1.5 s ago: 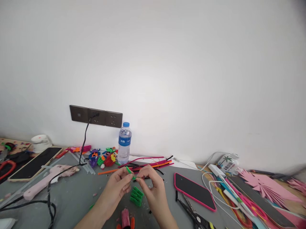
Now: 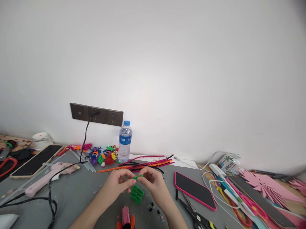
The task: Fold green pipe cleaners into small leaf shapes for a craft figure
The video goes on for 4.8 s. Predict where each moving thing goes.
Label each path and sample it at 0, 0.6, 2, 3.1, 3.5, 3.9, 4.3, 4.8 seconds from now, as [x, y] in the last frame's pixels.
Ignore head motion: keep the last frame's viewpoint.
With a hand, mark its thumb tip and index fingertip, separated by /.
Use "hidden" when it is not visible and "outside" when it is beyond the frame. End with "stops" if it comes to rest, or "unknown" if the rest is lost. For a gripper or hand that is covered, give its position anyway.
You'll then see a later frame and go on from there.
folded green pipe cleaner: [137, 177] [136, 177] [137, 185] [140, 192] stops
green pipe cleaner: hidden hidden hidden hidden [123, 187] [127, 181] [143, 171] [140, 175]
left hand: [137, 179]/[135, 181] [136, 177]/[134, 180] [134, 182]/[136, 182] [124, 186]/[125, 187] [130, 170]/[129, 176] [124, 162]/[123, 163] [136, 179]/[136, 174] [132, 170]/[130, 173]
right hand: [137, 176]/[140, 178] [141, 173]/[138, 178] [140, 182]/[140, 185] [148, 171]/[145, 175] [139, 172]/[135, 178] [124, 186]/[126, 193] [140, 170]/[138, 173] [138, 172]/[138, 179]

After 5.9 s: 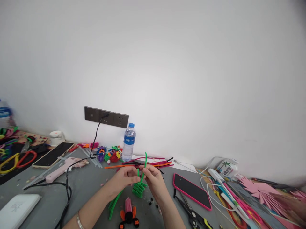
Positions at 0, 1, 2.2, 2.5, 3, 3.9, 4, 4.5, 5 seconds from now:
folded green pipe cleaner: [143, 185] [143, 185] [143, 185] [143, 185] [143, 185] [143, 185] [143, 184] [143, 172] [138, 173]
green pipe cleaner: [143, 174] [144, 168] [141, 169] [138, 167] [139, 169] [150, 166] [149, 166] [150, 166] [145, 167]
left hand: [143, 177]/[136, 179] [137, 169]/[135, 168] [136, 165]/[135, 163] [135, 163]/[132, 166] [135, 163]/[134, 164] [140, 178]/[145, 180] [140, 179]/[146, 182] [138, 175]/[140, 177] [139, 168]/[139, 171]
right hand: [143, 168]/[141, 169] [143, 167]/[143, 169] [140, 168]/[140, 173] [138, 169]/[138, 169] [141, 169]/[142, 171] [149, 165]/[150, 168] [149, 165]/[150, 168] [151, 164]/[154, 168] [144, 167]/[145, 170]

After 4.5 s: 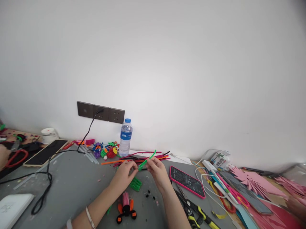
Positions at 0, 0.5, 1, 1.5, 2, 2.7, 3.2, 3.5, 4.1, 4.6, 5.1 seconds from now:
folded green pipe cleaner: [140, 167] [135, 168] [128, 157] [133, 159] [140, 169] [138, 171] [139, 170] [139, 170] [139, 170] [139, 175] [140, 171]
green pipe cleaner: [147, 160] [142, 161] [141, 162] [145, 163] [149, 162] [150, 167] [152, 170] [150, 169] [147, 159] [149, 159] [144, 158]
left hand: [135, 170]/[137, 171] [136, 163]/[136, 166] [132, 159]/[132, 164] [133, 160]/[134, 162] [138, 170]/[138, 169] [141, 172]/[139, 172] [139, 169]/[135, 170] [138, 169]/[135, 170] [135, 169]/[135, 168] [135, 176]/[143, 169] [137, 171]/[137, 171]
right hand: [148, 159]/[150, 163] [141, 162]/[142, 165] [143, 160]/[142, 161] [151, 155]/[152, 159] [149, 156]/[148, 155] [149, 156]/[148, 161] [151, 157]/[148, 162] [152, 155]/[148, 165] [151, 156]/[150, 159] [144, 158]/[149, 166] [144, 161]/[143, 167]

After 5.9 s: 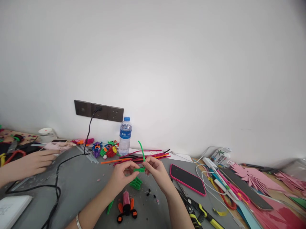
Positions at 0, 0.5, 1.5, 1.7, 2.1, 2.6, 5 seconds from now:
right hand: [143, 161]/[146, 166] [143, 162]/[146, 167] [146, 165]/[145, 170] [145, 171]/[145, 173] [145, 171]/[145, 174] [145, 172]/[145, 174] [158, 189]/[144, 187]

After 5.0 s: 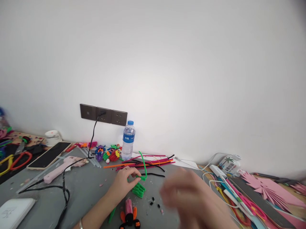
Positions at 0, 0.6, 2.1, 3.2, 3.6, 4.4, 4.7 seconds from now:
folded green pipe cleaner: [142, 179] [141, 176] hidden [150, 185] stops
green pipe cleaner: [145, 167] [151, 164] [145, 173] [149, 172] [149, 171] [140, 168] [140, 169]
left hand: [138, 178]/[141, 179] [139, 175]/[140, 170] [142, 186]/[142, 192] [140, 174]/[139, 178] [139, 174]/[138, 180] [135, 164]/[133, 167] [134, 163]/[128, 167]
right hand: [163, 198]/[148, 196] [149, 164]/[149, 168] [144, 179]/[144, 176] [147, 171]/[149, 174] [148, 170]/[150, 173] [141, 169]/[142, 169] [140, 171]/[140, 172]

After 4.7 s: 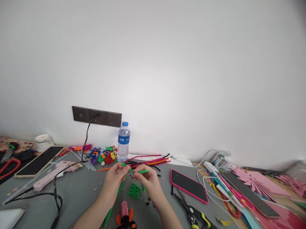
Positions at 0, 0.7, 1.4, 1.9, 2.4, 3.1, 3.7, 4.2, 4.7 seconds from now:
green pipe cleaner: [135, 171] [136, 172] [138, 174] [138, 173] [137, 171] [131, 167] [132, 168] [135, 173] [140, 182]
left hand: [129, 165]/[123, 170] [134, 170]/[130, 173] [138, 182]/[136, 178] [134, 177]/[133, 184] [136, 174]/[134, 179] [132, 169]/[131, 169] [134, 169]/[132, 171] [139, 173]/[134, 179] [142, 185]/[137, 190]
right hand: [134, 173]/[135, 174] [137, 172]/[137, 173] [136, 177]/[137, 175] [137, 172]/[141, 171] [140, 169]/[141, 170] [134, 174]/[133, 176] [134, 175]/[136, 178] [139, 179]/[139, 180] [141, 189]/[145, 181]

